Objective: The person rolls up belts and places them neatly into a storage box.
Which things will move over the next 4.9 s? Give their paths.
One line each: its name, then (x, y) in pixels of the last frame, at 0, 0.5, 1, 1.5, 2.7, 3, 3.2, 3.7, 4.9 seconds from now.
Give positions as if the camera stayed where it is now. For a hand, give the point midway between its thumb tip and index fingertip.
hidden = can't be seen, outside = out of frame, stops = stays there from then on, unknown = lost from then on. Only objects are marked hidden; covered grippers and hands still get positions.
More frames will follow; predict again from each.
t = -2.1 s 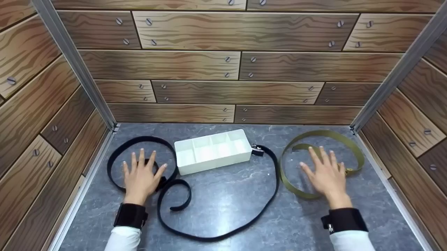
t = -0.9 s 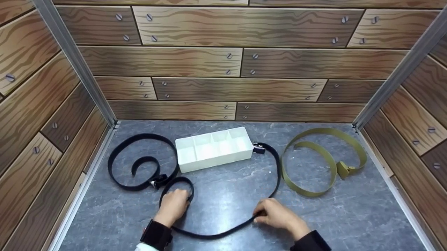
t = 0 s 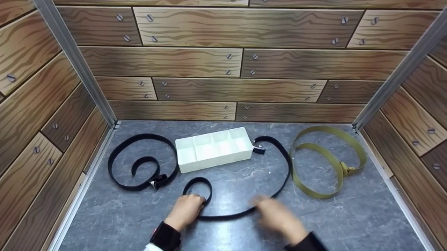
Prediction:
black belt with silver buckle: (234, 216) (225, 218) (230, 213) (234, 209) (238, 204) (239, 205) (239, 207) (222, 209) (218, 206)
left hand: (210, 207) (211, 206) (211, 206) (204, 201) (203, 201) (202, 203) (203, 203) (213, 206) (217, 210)
right hand: (261, 213) (236, 217) (246, 213) (256, 209) (265, 205) (265, 206) (262, 207) (235, 211) (227, 202)

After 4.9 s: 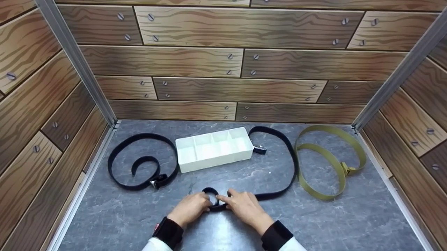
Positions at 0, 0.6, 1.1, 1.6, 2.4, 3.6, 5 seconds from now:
left hand: (218, 210) (218, 209) (214, 192) (215, 197) (218, 196) stops
right hand: (227, 202) (229, 202) (227, 204) (228, 203) (227, 207) (229, 210) (234, 210)

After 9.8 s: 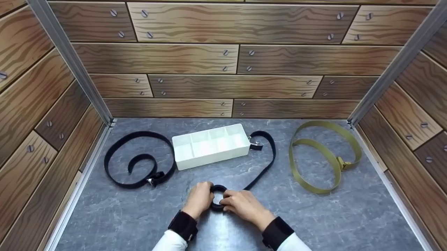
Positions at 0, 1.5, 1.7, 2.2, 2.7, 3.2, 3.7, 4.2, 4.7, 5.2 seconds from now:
black belt with silver buckle: (219, 198) (217, 196) (217, 195) (216, 197) (219, 196) (221, 196) (221, 197) (220, 198) (212, 204) (211, 203)
left hand: (219, 194) (219, 190) (218, 190) (220, 190) (220, 189) (222, 191) (221, 194) (217, 195) (206, 196) (205, 197)
right hand: (228, 207) (228, 205) (228, 205) (229, 206) (228, 207) (230, 208) (231, 208) (231, 205) (259, 198) (267, 187)

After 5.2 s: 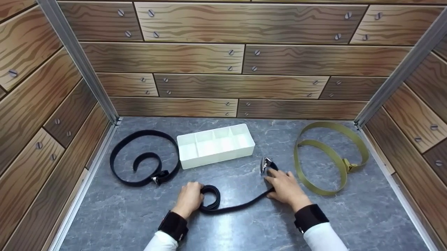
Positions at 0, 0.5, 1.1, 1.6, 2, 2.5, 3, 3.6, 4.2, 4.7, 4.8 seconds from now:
black belt with silver buckle: (215, 203) (215, 203) (213, 202) (217, 204) (218, 204) (218, 200) (220, 199) (221, 200) stops
left hand: (208, 196) (208, 195) (208, 195) (217, 199) (220, 198) (219, 196) (217, 197) (218, 198) (224, 195) stops
right hand: (271, 188) (274, 182) (235, 220) (234, 208) (231, 210) (232, 208) (232, 208) (230, 210) (229, 210) (234, 212) (233, 213)

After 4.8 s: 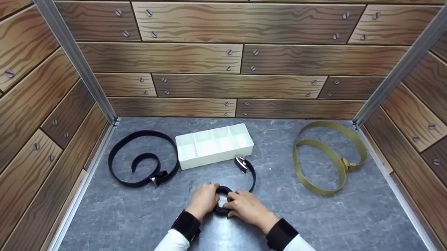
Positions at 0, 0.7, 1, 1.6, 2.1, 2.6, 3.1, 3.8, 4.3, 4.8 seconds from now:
right hand: (232, 213) (232, 212) (228, 212) (228, 210) (229, 210) (229, 211) (233, 200) (232, 204) (232, 210) (233, 213)

